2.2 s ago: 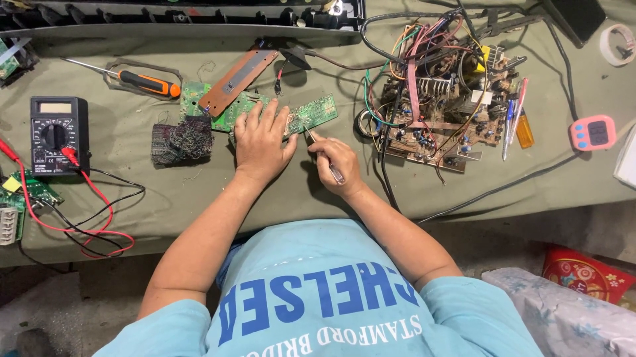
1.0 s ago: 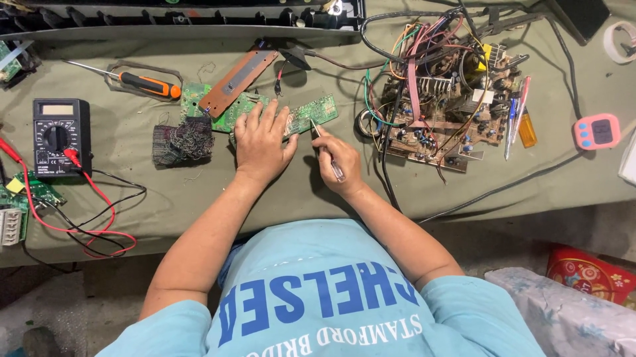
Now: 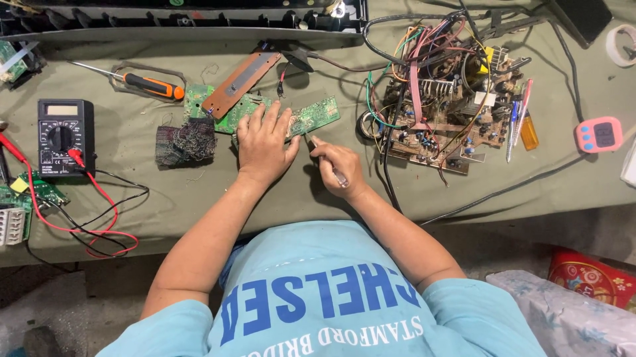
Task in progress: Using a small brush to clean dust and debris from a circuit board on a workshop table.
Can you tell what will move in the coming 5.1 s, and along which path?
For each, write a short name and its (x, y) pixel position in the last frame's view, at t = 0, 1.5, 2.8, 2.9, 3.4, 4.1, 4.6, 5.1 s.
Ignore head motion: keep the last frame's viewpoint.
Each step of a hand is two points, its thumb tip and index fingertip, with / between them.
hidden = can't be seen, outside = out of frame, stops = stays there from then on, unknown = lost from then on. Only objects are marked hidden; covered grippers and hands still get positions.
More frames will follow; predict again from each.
right hand: (322, 156)/(311, 156) (327, 151)/(317, 149) (324, 152)/(315, 152) (324, 151)/(316, 150) (325, 151)/(315, 152) (332, 146)/(320, 144) stops

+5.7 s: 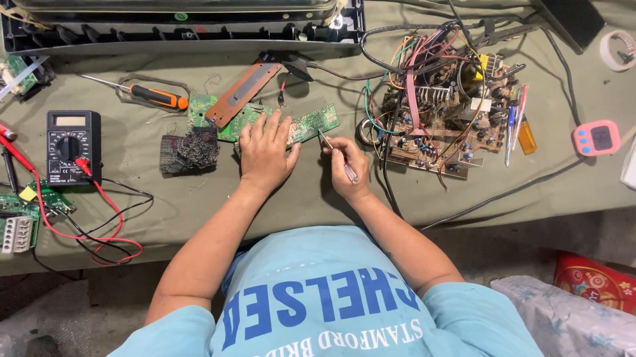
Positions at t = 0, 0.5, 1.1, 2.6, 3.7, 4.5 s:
small brush with clear handle: (340, 159) (336, 160) (340, 157) (337, 164) (330, 172) (326, 180)
right hand: (338, 148)/(330, 143) (334, 151)/(325, 143) (337, 147)/(328, 140) (332, 155)/(321, 154) (318, 168)/(317, 166) (306, 181)/(311, 167)

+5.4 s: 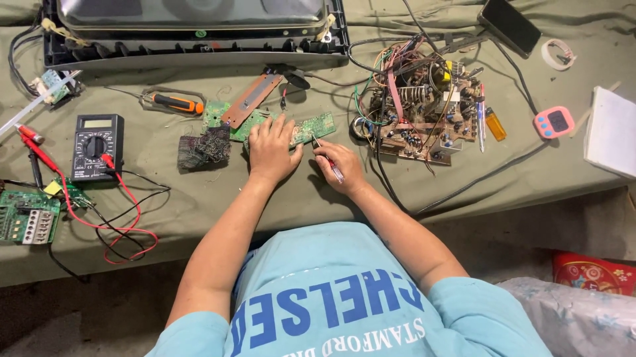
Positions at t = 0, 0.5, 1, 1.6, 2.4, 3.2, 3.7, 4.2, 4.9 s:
small brush with clear handle: (330, 163) (332, 158) (332, 155) (331, 155) (337, 156) (329, 152) stops
left hand: (299, 147)/(292, 123) (300, 145)/(292, 122) (300, 144)/(292, 121) (301, 144)/(293, 120) (302, 143)/(294, 119) (309, 136)/(302, 111) stops
right hand: (318, 156)/(315, 152) (321, 150)/(316, 148) (320, 149)/(317, 145) (317, 152)/(315, 146) (328, 145)/(318, 143) (317, 145)/(312, 141) stops

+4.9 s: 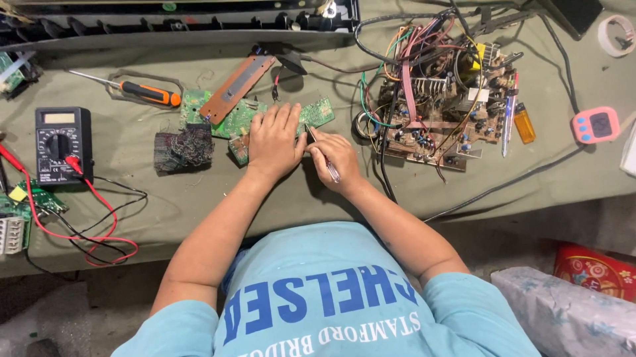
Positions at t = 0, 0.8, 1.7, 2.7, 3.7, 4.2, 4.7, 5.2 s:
right hand: (313, 148)/(309, 152) (312, 148)/(310, 153) (314, 151)/(313, 156) (317, 148)/(317, 154) (315, 155)/(317, 161) (319, 149)/(320, 154) (318, 147)/(320, 155) (317, 153)/(319, 161)

